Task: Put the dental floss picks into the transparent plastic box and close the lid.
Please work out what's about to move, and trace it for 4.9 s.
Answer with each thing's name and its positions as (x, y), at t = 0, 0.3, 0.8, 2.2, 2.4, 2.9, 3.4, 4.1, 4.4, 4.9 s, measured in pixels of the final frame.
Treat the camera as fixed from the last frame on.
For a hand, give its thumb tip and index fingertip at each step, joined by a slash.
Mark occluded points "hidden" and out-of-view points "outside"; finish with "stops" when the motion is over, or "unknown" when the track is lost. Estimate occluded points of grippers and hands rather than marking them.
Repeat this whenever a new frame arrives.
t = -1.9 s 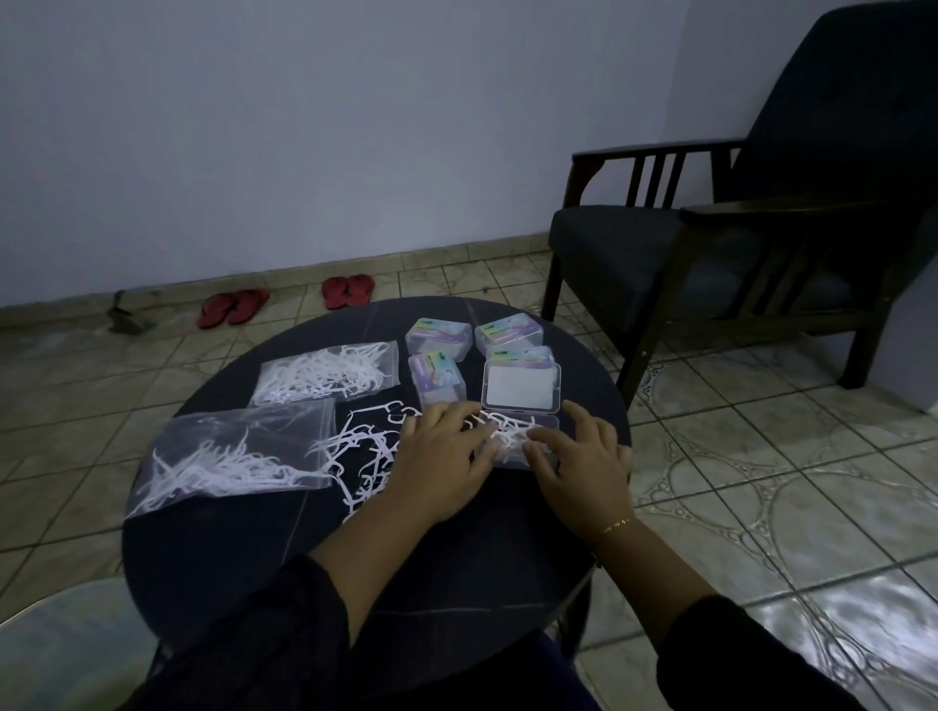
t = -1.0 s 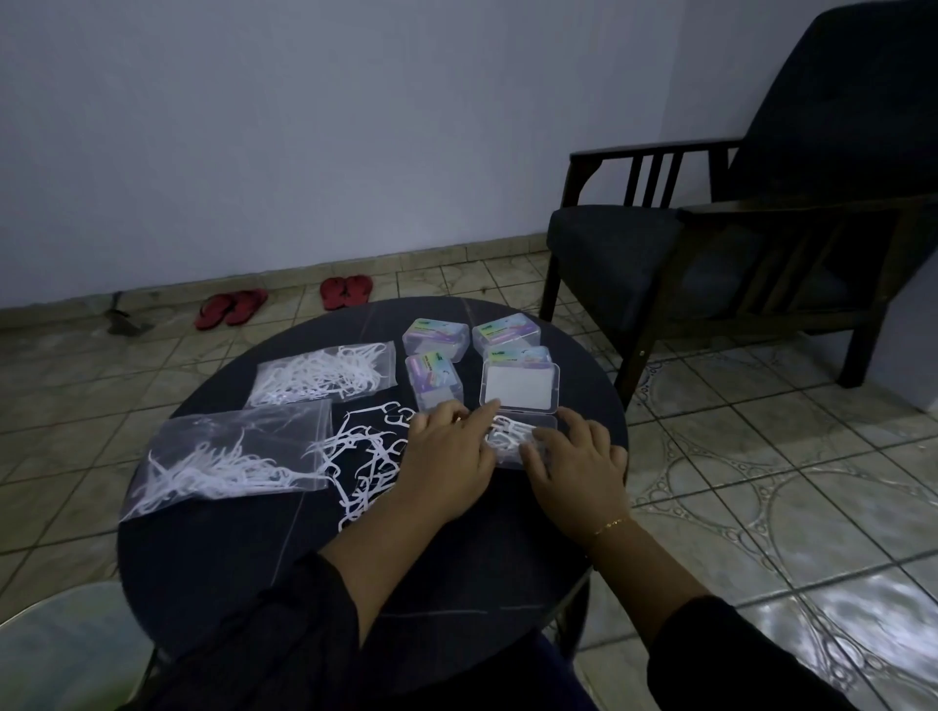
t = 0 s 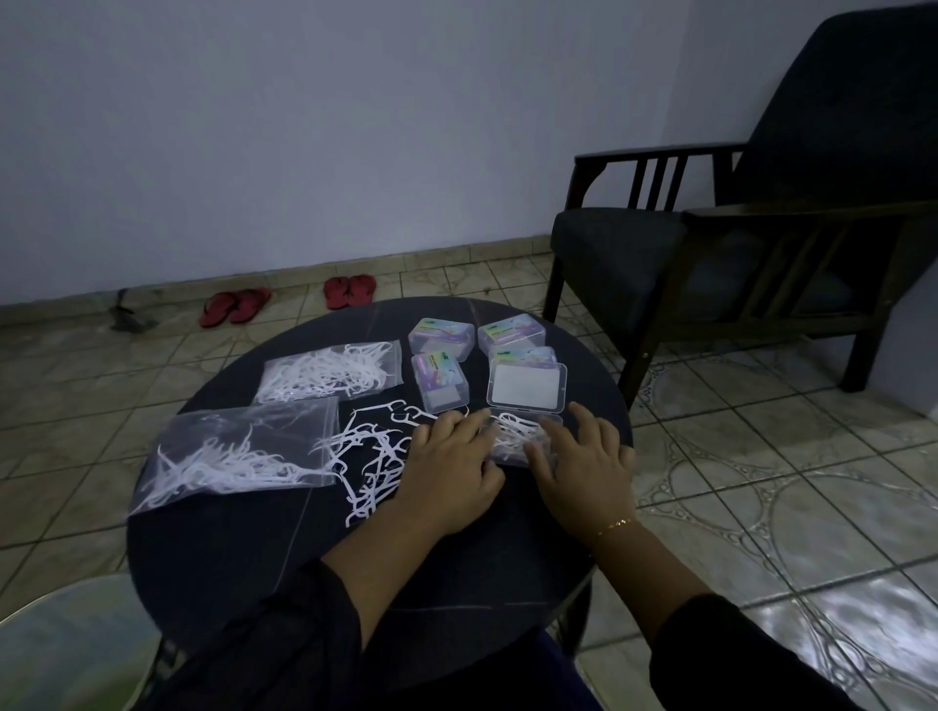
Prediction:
bunch of white floss picks: (377, 469) (377, 469) (377, 469) (377, 469) (377, 469) (403, 496) (413, 497) (438, 493) (451, 496) (460, 498)
bunch of white floss picks: hidden hidden hidden hidden hidden (363, 509) (382, 496) (404, 492) (411, 499) (413, 501)
left hand: (495, 456)/(496, 412) (496, 459)/(506, 423) (515, 451)/(522, 417) (361, 511)/(365, 463) (393, 518)/(361, 470) (361, 507)/(364, 493) (380, 500)/(380, 480) (398, 482)/(404, 472) (387, 487)/(388, 478) (394, 503)/(383, 494)
right hand: (530, 442)/(541, 414) (529, 444)/(536, 424) (530, 441)/(529, 412) (412, 483)/(399, 465) (400, 490)/(377, 438) (412, 494)/(405, 455) (423, 491)/(423, 470) (455, 474)/(460, 469) (464, 491)/(476, 474) (470, 501)/(488, 487)

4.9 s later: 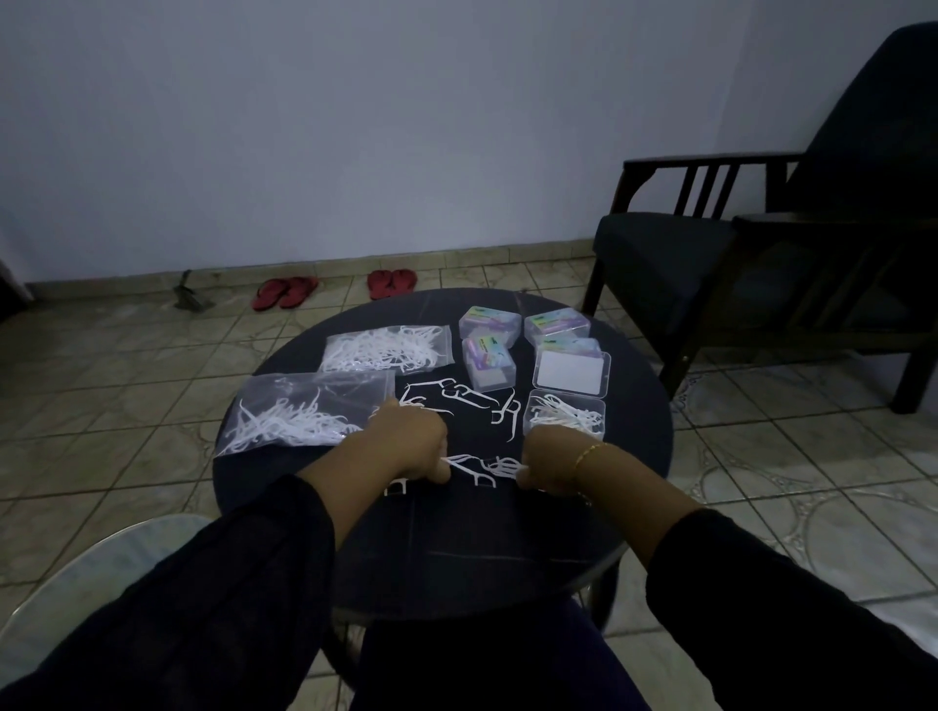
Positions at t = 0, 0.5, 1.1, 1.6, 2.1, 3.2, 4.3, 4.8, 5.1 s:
bunch of white floss picks: (506, 468) (537, 425) (558, 413) hidden hidden hidden hidden hidden hidden
bunch of white floss picks: (462, 468) (449, 457) (486, 416) (543, 405) (550, 407) hidden hidden hidden hidden
small bunch of white floss picks: hidden hidden hidden hidden hidden (470, 394) (470, 394) (469, 415) (469, 428)
small bunch of white floss picks: hidden hidden hidden hidden (412, 404) (412, 404) (412, 404) (421, 417) (426, 425)
left hand: (445, 467)/(434, 459) (455, 449)/(455, 445) (489, 405)/(489, 406) (567, 379)/(565, 377) (543, 404)/(537, 376) (558, 411)/(539, 389) (543, 421)/(537, 380) (438, 411)/(429, 396) (429, 407)/(429, 404)
right hand: (516, 470)/(532, 461) (542, 432)/(561, 432) (562, 389)/(566, 386) (601, 398)/(596, 411) (585, 411)/(583, 405) (580, 416)/(578, 379) (577, 432)/(584, 411) (493, 413)/(488, 389) (490, 422)/(494, 409)

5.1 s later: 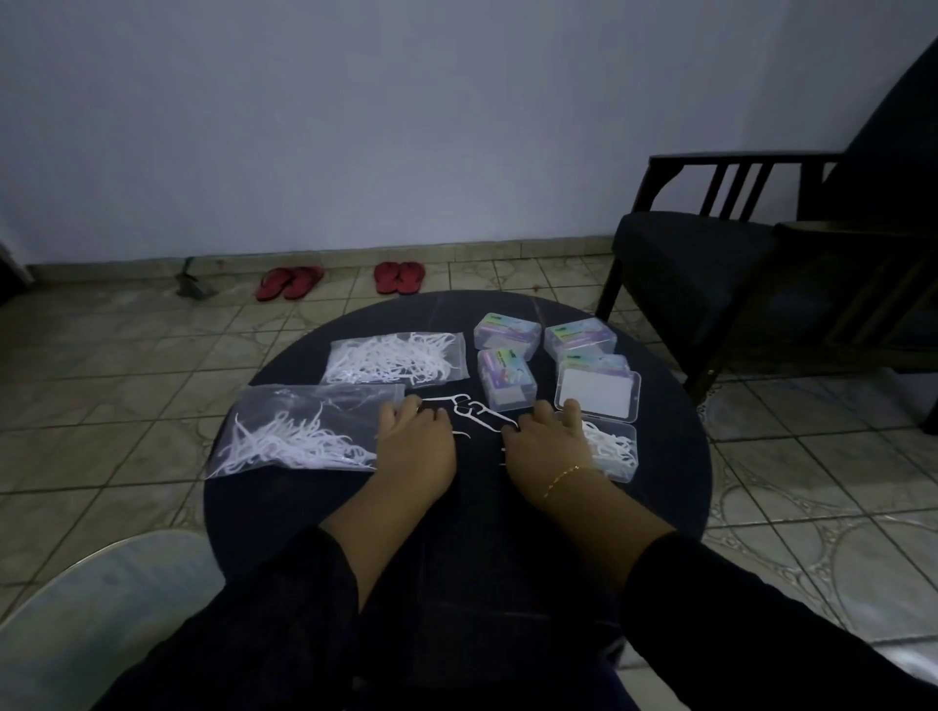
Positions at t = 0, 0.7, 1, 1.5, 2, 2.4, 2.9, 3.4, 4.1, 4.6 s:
small bunch of white floss picks: (486, 455) (485, 491) (491, 493) (503, 503) (528, 456) (574, 443) hidden hidden hidden hidden
small bunch of white floss picks: (439, 451) (452, 472) (447, 476) (458, 485) (464, 489) (485, 477) (563, 425) (590, 425) hidden hidden
left hand: (441, 428)/(441, 423) (461, 456)/(468, 430) (439, 473)/(449, 442) (458, 470)/(468, 432) (456, 482)/(449, 477) (477, 478)/(481, 465) (552, 419)/(555, 418) (597, 421)/(603, 393) (574, 435)/(570, 391) (499, 434)/(520, 394)
right hand: (509, 448)/(512, 432) (502, 474)/(507, 463) (509, 481)/(514, 468) (514, 514)/(526, 482) (531, 468)/(543, 448) (582, 433)/(590, 417) (605, 442)/(610, 414) (602, 461)/(615, 430) (598, 449)/(613, 415) (582, 443)/(590, 404)

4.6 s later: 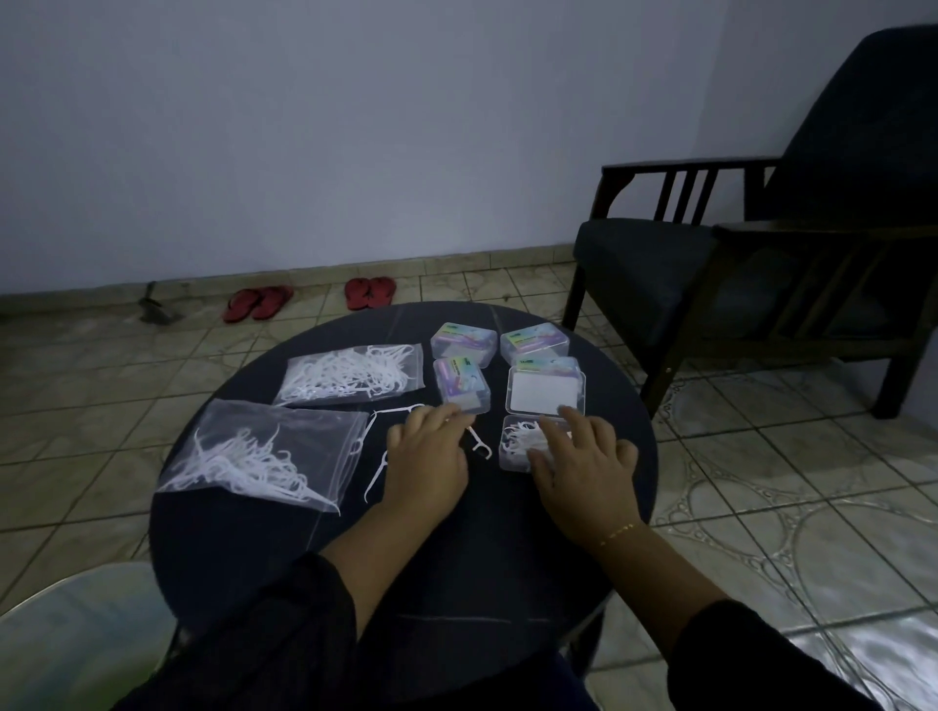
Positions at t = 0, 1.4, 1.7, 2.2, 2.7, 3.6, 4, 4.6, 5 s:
small bunch of white floss picks: hidden (437, 457) (439, 468) (437, 491) (441, 495) (461, 482) (507, 405) (546, 435) hidden
small bunch of white floss picks: hidden (433, 445) (423, 467) (412, 495) (417, 488) (429, 490) (458, 471) (459, 463) (471, 448)
left hand: (451, 441)/(472, 400) (421, 439)/(439, 432) (414, 458)/(423, 454) (405, 473)/(419, 478) (419, 484)/(421, 471) (411, 491)/(424, 475) (442, 475)/(442, 471) (436, 469)/(445, 459) (453, 450)/(452, 452)
right hand: (530, 444)/(538, 406) (452, 458)/(445, 455) (442, 472)/(444, 444) (449, 488)/(460, 470) (456, 485)/(469, 475) (473, 482)/(475, 469) (526, 401)/(519, 408) (562, 410)/(554, 404) (564, 433)/(560, 418)

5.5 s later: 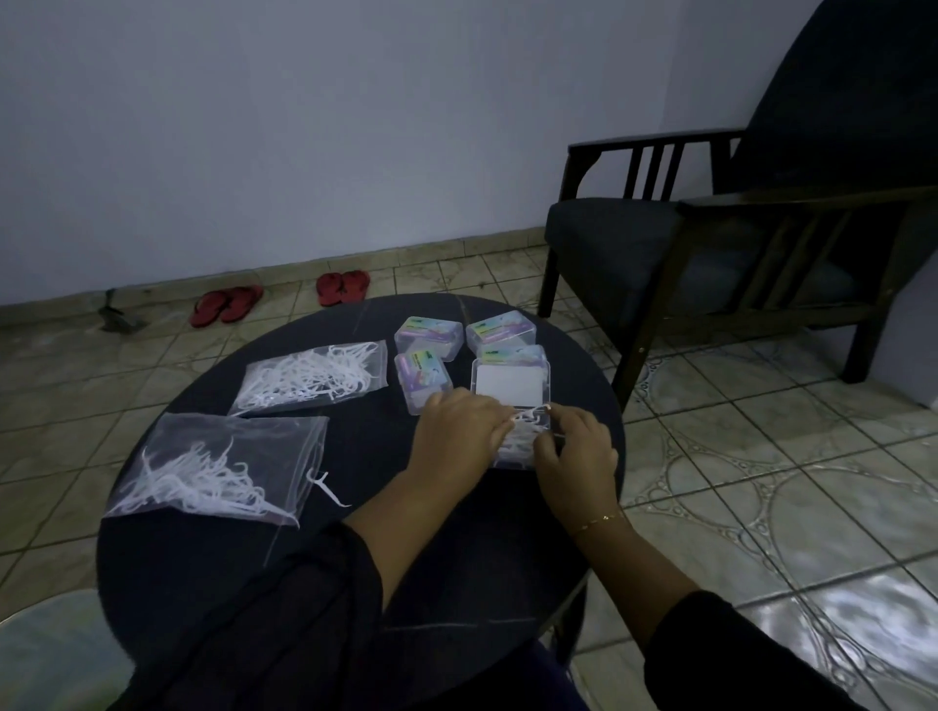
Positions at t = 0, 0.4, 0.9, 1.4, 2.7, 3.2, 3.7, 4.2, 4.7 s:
clear plastic box with hinged lid: (516, 421) (507, 423) (493, 422) (476, 422) (476, 422) (496, 423) (497, 432) (495, 435) (509, 399)
single white floss pick: (327, 488) (327, 488) (327, 488) (327, 488) (425, 437) hidden hidden hidden hidden
left hand: (508, 420)/(507, 414) (485, 438)/(474, 406) (484, 451)/(474, 406) (416, 496)/(412, 454) (370, 485)/(386, 429) (503, 451)/(464, 386) (505, 455)/(440, 381) (498, 447)/(468, 394) (503, 419)/(469, 364)
right hand: (546, 429)/(548, 398) (544, 434)/(542, 412) (519, 432)/(516, 407) (432, 480)/(427, 475) (437, 438)/(453, 435) (537, 393)/(540, 374) (543, 378)/(534, 396) (514, 424)/(512, 404) (540, 388)/(541, 381)

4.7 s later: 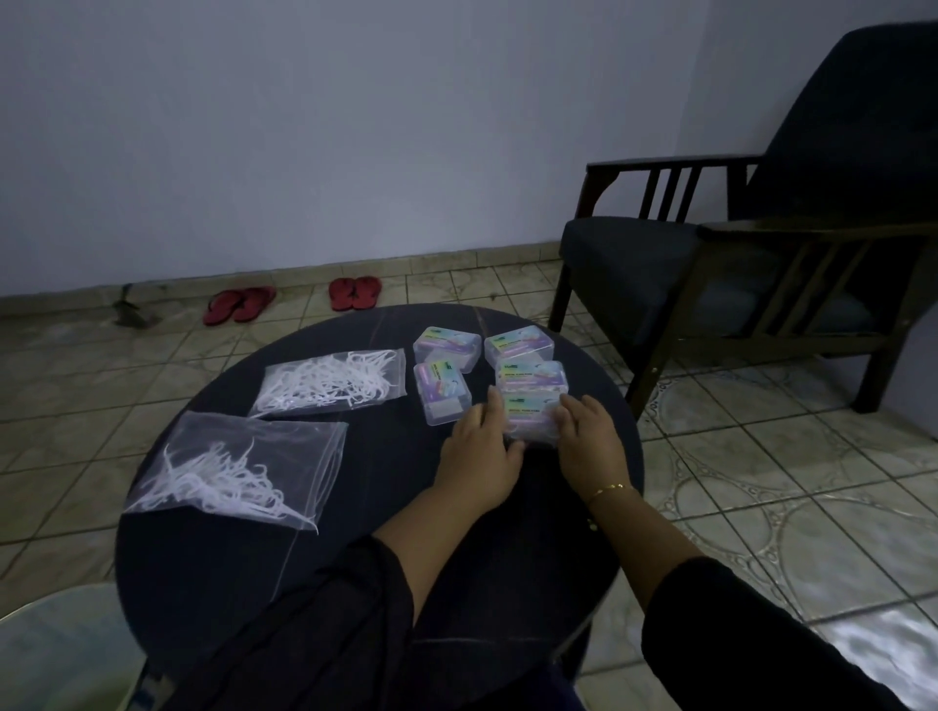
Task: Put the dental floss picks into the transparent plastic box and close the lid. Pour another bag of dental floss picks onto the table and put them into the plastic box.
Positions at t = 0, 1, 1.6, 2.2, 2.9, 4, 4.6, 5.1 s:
clear zip bag of floss picks: (240, 469) (263, 470) (302, 461) (312, 429) (303, 411) stops
left hand: (522, 434)/(490, 377) (242, 536)/(254, 399) (291, 523)/(288, 396) (265, 466)/(279, 385) (227, 447)/(273, 342) (214, 390)/(267, 335) (209, 373)/(276, 343) (226, 372)/(309, 325)
right hand: (561, 405)/(560, 397) (309, 493)/(333, 500) (353, 434)/(361, 457) (375, 473)/(373, 448) (354, 498)/(381, 436) (332, 477)/(352, 469) (322, 488)/(347, 455) (330, 491)/(359, 445)

